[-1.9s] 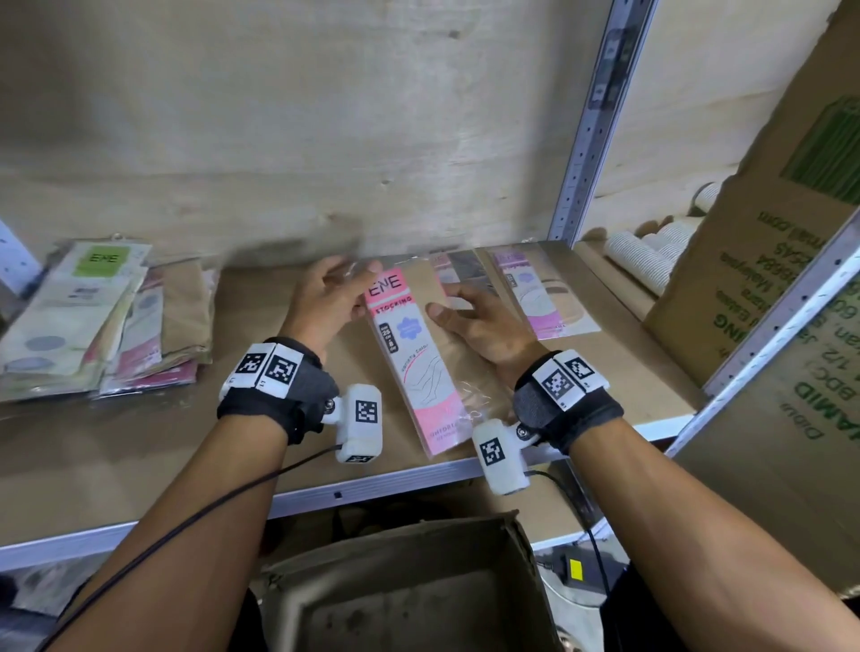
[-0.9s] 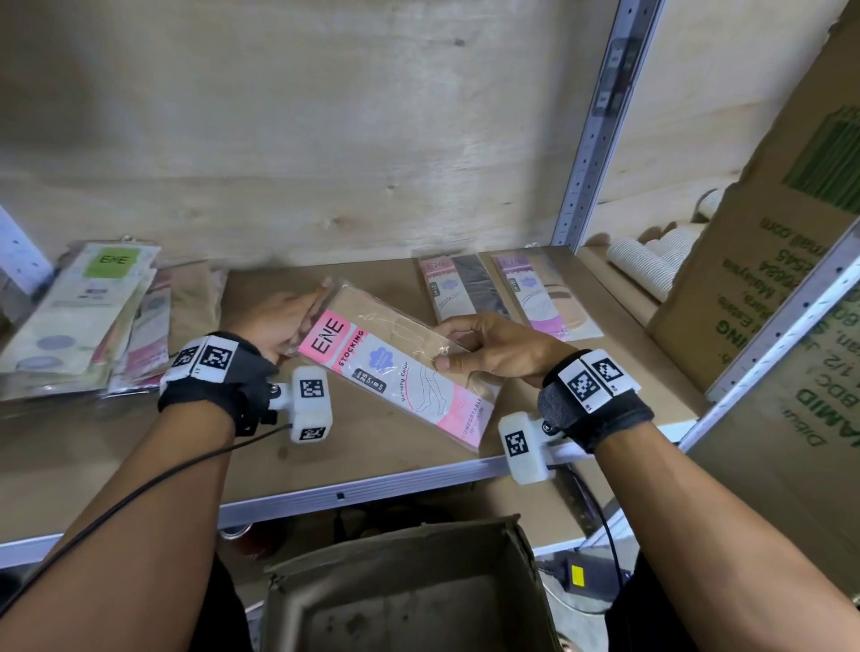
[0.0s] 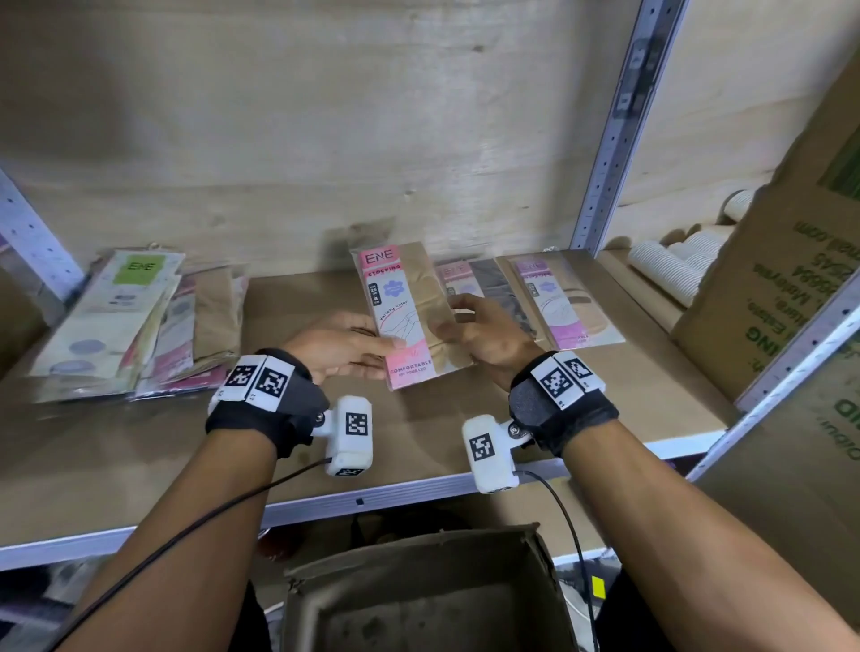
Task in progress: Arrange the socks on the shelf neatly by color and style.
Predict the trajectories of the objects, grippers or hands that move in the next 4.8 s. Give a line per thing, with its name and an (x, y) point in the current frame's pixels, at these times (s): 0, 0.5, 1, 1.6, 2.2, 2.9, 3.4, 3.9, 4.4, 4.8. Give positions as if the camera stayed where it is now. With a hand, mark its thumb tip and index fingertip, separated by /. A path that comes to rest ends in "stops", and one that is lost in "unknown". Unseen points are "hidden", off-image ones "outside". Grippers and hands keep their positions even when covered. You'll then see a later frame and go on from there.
beige stocking pack with pink label: (410, 312) (386, 333) (389, 326) (393, 322) (378, 303) stops
beige stocking pack with pink label: (196, 325) (196, 325) (196, 325) (196, 325) (196, 325) (196, 325) (226, 332) (358, 343) (406, 349) (423, 344)
left hand: (404, 346)/(405, 338) (369, 364)/(359, 354) (380, 349)/(372, 340) (385, 343)/(377, 334) (353, 315)/(340, 307) (161, 278)/(157, 275) (163, 294)/(157, 297) (286, 272)/(277, 269) (318, 256)/(310, 295) (346, 265)/(349, 295)
right hand: (431, 329)/(438, 315) (411, 350)/(424, 339) (407, 349)/(420, 326) (407, 349)/(421, 327) (411, 332)/(414, 315) (208, 314)/(231, 313) (253, 347)/(262, 346) (404, 341)/(400, 342) (465, 349)/(451, 342) (491, 342)/(474, 337)

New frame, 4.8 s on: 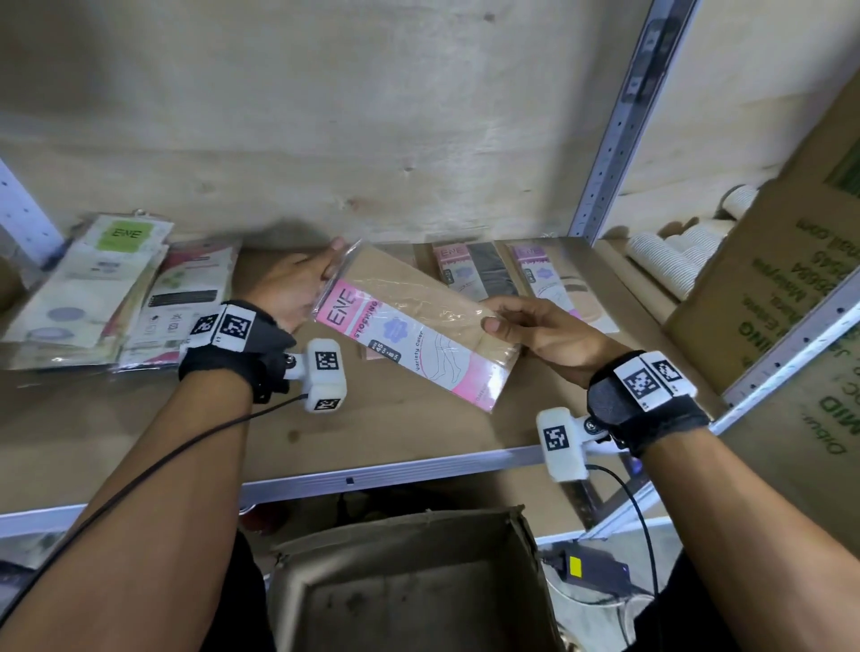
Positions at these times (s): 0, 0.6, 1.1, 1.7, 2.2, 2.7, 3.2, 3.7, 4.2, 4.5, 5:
beige stocking pack with pink label: (419, 325) (402, 303) (373, 271) (387, 296) (387, 295) (370, 289) stops
black stocking pack with pink label: (181, 304) (181, 304) (181, 304) (181, 304) (181, 304) (181, 304) (181, 304) (181, 304) (178, 304) (256, 291) (332, 250)
left hand: (343, 241)/(345, 273) (266, 233)/(316, 276) (363, 307)/(354, 292) (379, 332)/(365, 316) (383, 336)/(370, 320) (329, 298)/(316, 293) (166, 278)/(166, 272) (133, 282)/(132, 279) (120, 282)/(123, 276) (229, 248)/(231, 265) (328, 243)/(333, 241)
right hand: (489, 326)/(471, 321) (465, 304)/(462, 298) (402, 294)/(415, 285) (412, 330)/(431, 318) (417, 332)/(431, 324) (400, 298)/(409, 304) (247, 311)/(254, 313) (215, 325)/(227, 327) (206, 324)/(212, 313) (285, 293)/(296, 283) (365, 287)/(376, 276)

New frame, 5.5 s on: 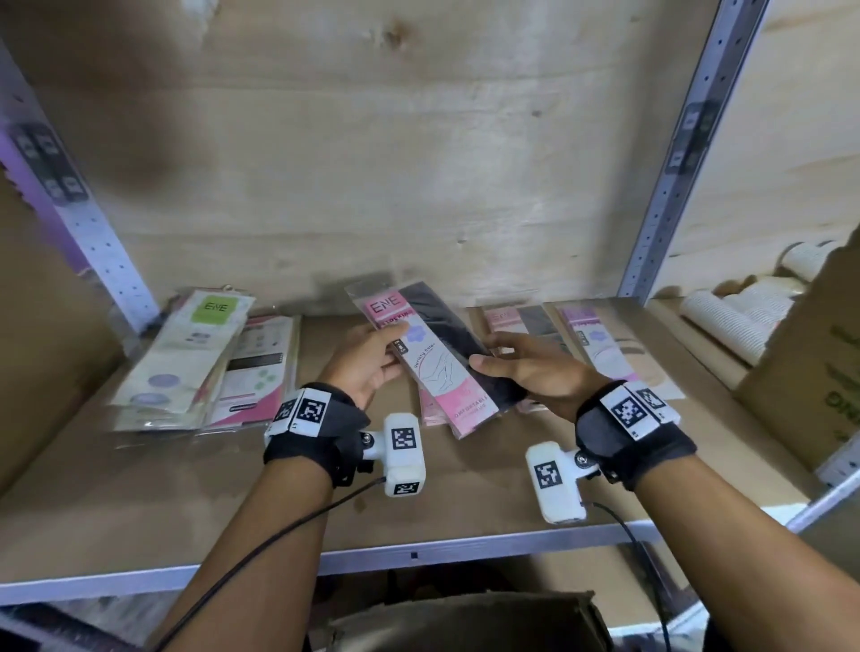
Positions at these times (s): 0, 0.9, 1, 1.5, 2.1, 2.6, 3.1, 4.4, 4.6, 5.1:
black stocking pack with pink label: (441, 355) (452, 395) (450, 392) (461, 372) (490, 333) (538, 324) (542, 349) (528, 344) stops
left hand: (405, 328)/(409, 326) (368, 307)/(370, 350) (377, 309)/(388, 346) (348, 300)/(372, 321) (476, 370)/(470, 360) (530, 363)/(514, 355) (533, 380)/(512, 368) (229, 342)/(233, 347) (198, 335)/(199, 342) (211, 331)/(213, 341)
right hand: (469, 356)/(471, 350) (494, 389)/(484, 377) (497, 387)/(486, 377) (504, 367)/(501, 371) (528, 368)/(519, 353) (575, 358)/(578, 338) (579, 382)/(582, 369) (345, 372)/(343, 375) (273, 380)/(286, 377) (271, 398)/(284, 356)

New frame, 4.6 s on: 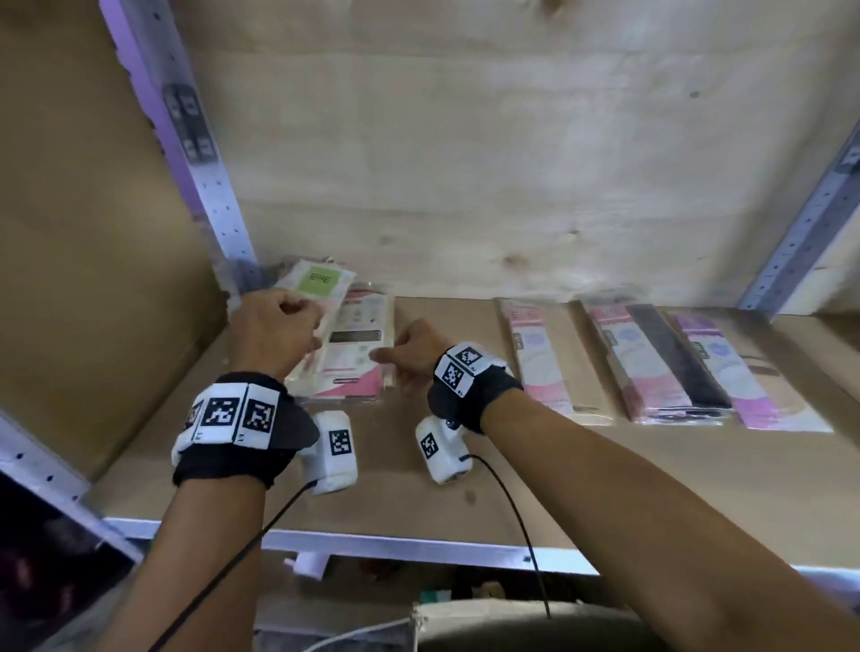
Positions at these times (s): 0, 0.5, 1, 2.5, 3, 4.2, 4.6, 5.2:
beige stocking pack with pink label: (353, 345) (362, 344) (467, 338) (571, 400) (579, 401) (537, 321) (546, 330) (554, 342)
left hand: (319, 304)/(322, 311) (332, 301)/(334, 311) (411, 367)/(416, 303) (492, 292)/(497, 307) (490, 303)/(480, 346) (530, 328)/(519, 324) (541, 339)/(536, 334) (556, 350)/(554, 349)
right hand: (376, 356)/(387, 355) (370, 373)/(381, 333) (494, 325)/(487, 314) (629, 414)/(609, 397) (644, 417)/(628, 405) (628, 392)/(626, 380) (626, 386)/(623, 374) (615, 385)/(620, 383)

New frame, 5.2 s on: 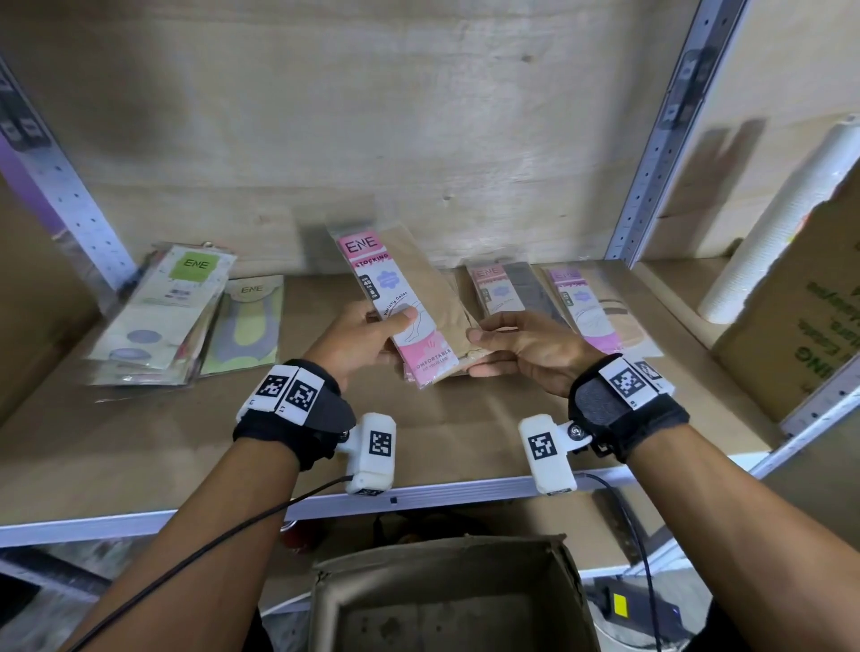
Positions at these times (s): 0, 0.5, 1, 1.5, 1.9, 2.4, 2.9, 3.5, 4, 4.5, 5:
beige stocking pack with pink label: (410, 302) (427, 291) (432, 316) (434, 317) (425, 301) stops
light green ENE foot sock pack: (246, 323) (246, 323) (246, 323) (246, 323) (246, 323) (246, 323) (246, 323) (240, 322) (337, 321) (414, 361) (441, 352)
left hand: (414, 310)/(416, 310) (426, 341)/(423, 334) (424, 359)/(411, 348) (428, 359)/(413, 348) (348, 289)/(338, 301) (203, 296)/(204, 307) (171, 287)/(174, 298) (168, 278)/(171, 289) (282, 269)/(274, 283) (349, 286)/(346, 302) (375, 268)/(381, 289)
right hand: (468, 336)/(474, 335) (461, 326)/(475, 325) (469, 351)/(478, 343) (469, 353)/(478, 343) (431, 305)/(440, 302) (261, 314)/(272, 318) (226, 316)/(252, 308) (252, 316)/(274, 312) (349, 307)/(353, 304) (430, 340)/(429, 341) (482, 353)/(478, 345)

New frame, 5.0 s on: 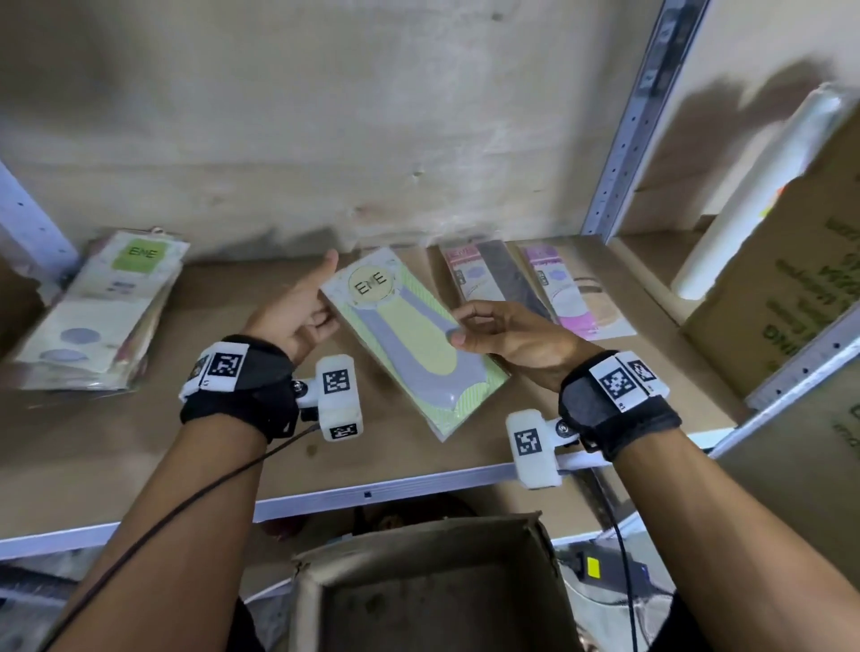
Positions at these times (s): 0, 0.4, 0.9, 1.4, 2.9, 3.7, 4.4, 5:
light green ENE foot sock pack: (413, 340) (445, 283) (420, 274) (300, 304) (311, 278) stops
light green ENE foot sock pack with white back: (106, 301) (106, 301) (106, 301) (106, 301) (106, 301) (177, 301) (321, 293) (366, 329)
left hand: (339, 254)/(348, 275) (437, 326)/(439, 311) (414, 310)/(395, 304) (289, 339)/(270, 336) (62, 310)/(72, 308) (109, 296)/(115, 298) (273, 265)/(284, 263) (276, 261)/(283, 272)
right hand: (454, 342)/(450, 333) (470, 297)/(473, 290) (452, 323)/(459, 296) (321, 342)/(337, 330) (176, 303)/(197, 315) (197, 296)/(204, 292) (345, 306)/(348, 279) (421, 329)/(411, 319)

